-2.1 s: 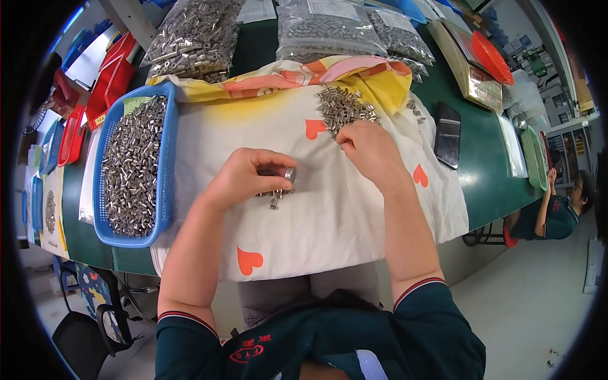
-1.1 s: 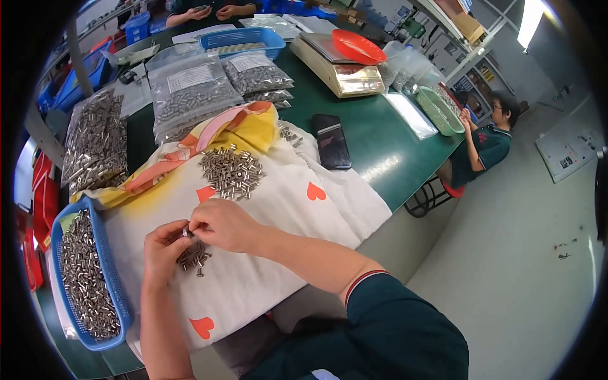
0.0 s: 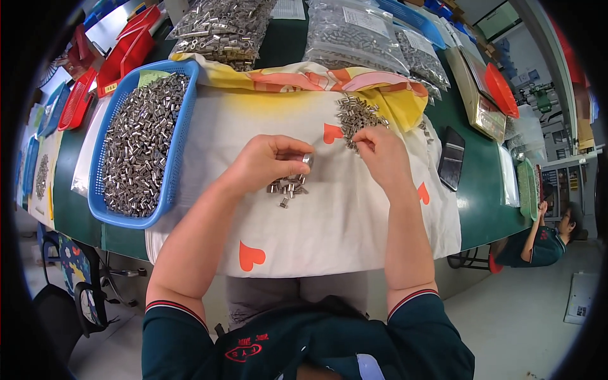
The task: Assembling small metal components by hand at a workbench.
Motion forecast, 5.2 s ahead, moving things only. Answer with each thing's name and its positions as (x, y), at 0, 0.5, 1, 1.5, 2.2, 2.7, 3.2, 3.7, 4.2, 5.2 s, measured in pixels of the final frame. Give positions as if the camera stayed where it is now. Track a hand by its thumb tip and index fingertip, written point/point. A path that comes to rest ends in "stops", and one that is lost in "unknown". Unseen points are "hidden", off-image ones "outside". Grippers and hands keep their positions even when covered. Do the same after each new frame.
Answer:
silver metal ring gauge: (308, 160) (305, 155) (309, 156) (308, 159) (307, 154) (309, 156) (307, 163) (311, 184) (311, 167) (308, 152)
left hand: (305, 167)/(310, 153) (304, 164)/(309, 149) (306, 164)/(310, 148) (305, 168)/(310, 153) (305, 161)/(309, 147) (306, 164)/(310, 149) (305, 172)/(310, 158) (307, 196)/(313, 181) (305, 177)/(313, 163) (305, 160)/(308, 147)
right hand: (361, 142)/(361, 137) (346, 147)/(345, 144) (318, 163)/(319, 157) (353, 139)/(352, 132) (321, 160)/(319, 155) (321, 163)/(320, 157) (328, 161)/(332, 148) (353, 140)/(353, 133) (347, 143)/(346, 141) (319, 159)/(317, 154)

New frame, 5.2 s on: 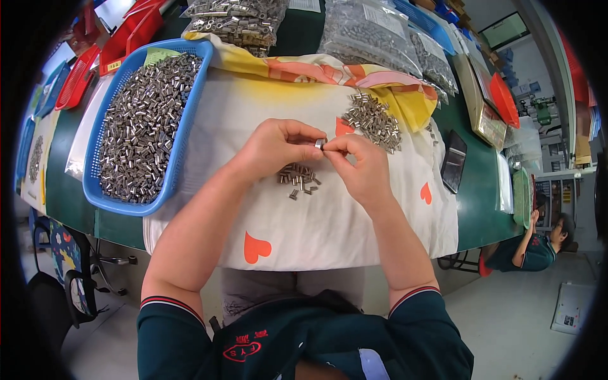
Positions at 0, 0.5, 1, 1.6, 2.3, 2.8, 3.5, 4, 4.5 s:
small metal sleeve: hidden (344, 117) (325, 144) (328, 148) (327, 144) hidden hidden hidden hidden
left hand: (317, 152)/(320, 139) (320, 160)/(325, 146) (319, 149)/(323, 135) (318, 161)/(322, 147) (319, 150)/(324, 137) (320, 163)/(327, 149) (320, 149)/(323, 135) (320, 154)/(322, 140) (321, 161)/(324, 148)
right hand: (332, 152)/(331, 146) (354, 123)/(354, 120) (334, 150)/(331, 144) (334, 152)/(333, 147) (335, 149)/(333, 143) (332, 162)/(335, 154) (342, 149)/(340, 143) (335, 154)/(336, 148) (357, 129)/(359, 127)

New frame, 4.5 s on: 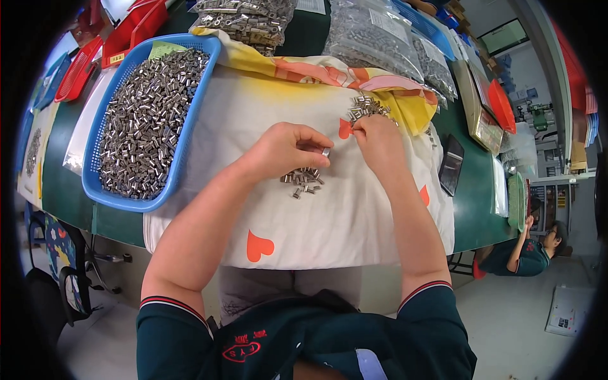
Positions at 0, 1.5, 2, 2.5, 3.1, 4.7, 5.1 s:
left hand: (324, 161)/(326, 148) (321, 161)/(325, 149) (323, 149)/(325, 136) (322, 152)/(324, 138) (331, 165)/(333, 146) (320, 155)/(323, 141) (320, 159)/(323, 144)
right hand: (358, 131)/(360, 128) (361, 126)/(359, 120) (347, 142)/(345, 138) (334, 153)/(334, 147) (361, 114)/(364, 114) (334, 153)/(334, 145) (361, 124)/(360, 121)

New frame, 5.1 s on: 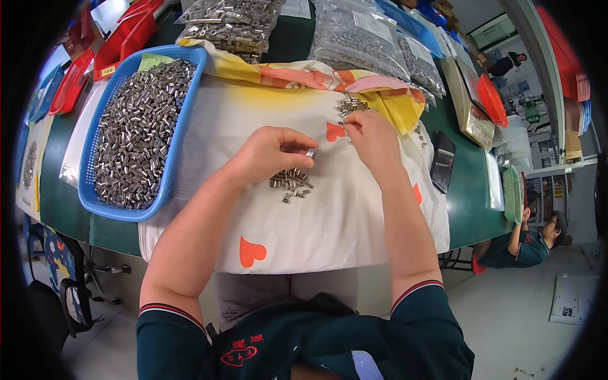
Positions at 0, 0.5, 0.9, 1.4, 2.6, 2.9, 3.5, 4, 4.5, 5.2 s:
small metal sleeve: hidden hidden hidden hidden hidden hidden hidden (348, 144) (314, 149) hidden
left hand: (310, 163)/(312, 148) (307, 151)/(310, 136) (307, 159)/(309, 144) (305, 164)/(306, 151) (301, 151)/(306, 137) (305, 152)/(308, 139) (305, 156)/(308, 143) (304, 156)/(308, 144) (301, 152)/(306, 139) (304, 156)/(307, 143)
right hand: (349, 128)/(349, 125) (321, 151)/(321, 145) (321, 159)/(320, 154) (329, 149)/(328, 145) (315, 152)/(313, 148) (319, 152)/(319, 146) (355, 136)/(354, 132) (356, 145)/(353, 142) (321, 156)/(321, 151) (319, 156)/(320, 152)

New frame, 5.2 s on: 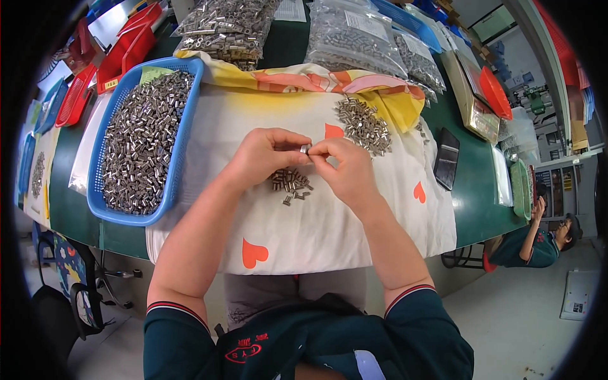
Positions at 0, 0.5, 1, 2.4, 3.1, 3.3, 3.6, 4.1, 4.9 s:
silver metal ring gauge: (305, 149) (305, 152) (304, 152) (307, 151) (307, 146) (309, 147) (309, 149) (306, 163) (309, 147)
left hand: (303, 158)/(306, 145) (304, 160)/(307, 147) (304, 161)/(307, 148) (305, 159)/(309, 147) (303, 153)/(309, 139) (308, 156)/(311, 141) (307, 158)/(310, 143) (304, 171)/(307, 157) (306, 155)/(310, 141)
right hand: (318, 158)/(318, 153) (360, 128)/(358, 122) (349, 129)/(348, 127) (362, 134)/(363, 128) (318, 154)/(316, 148) (321, 157)/(318, 149) (320, 156)/(321, 151) (357, 142)/(355, 138) (320, 155)/(318, 149)

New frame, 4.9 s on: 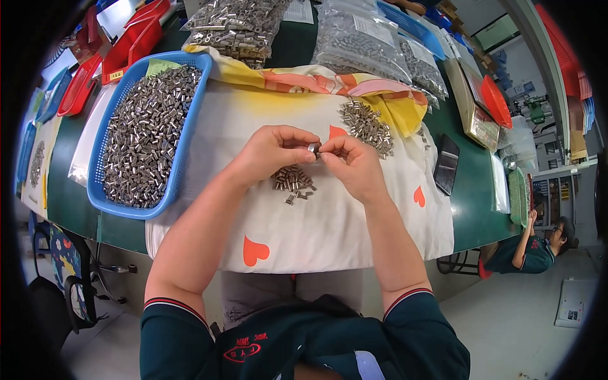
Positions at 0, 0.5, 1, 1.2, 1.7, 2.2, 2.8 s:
small metal sleeve: hidden hidden (350, 137) (347, 141) (317, 151) hidden hidden
left hand: (310, 155)/(315, 142) (310, 161)/(314, 149) (303, 145)/(308, 135) (305, 143)/(311, 130) (310, 154)/(315, 141) (306, 154)/(310, 142) (303, 155)/(306, 142)
right hand: (324, 156)/(322, 150) (320, 161)/(324, 155) (354, 139)/(355, 136) (354, 140)/(355, 137) (324, 157)/(323, 151) stops

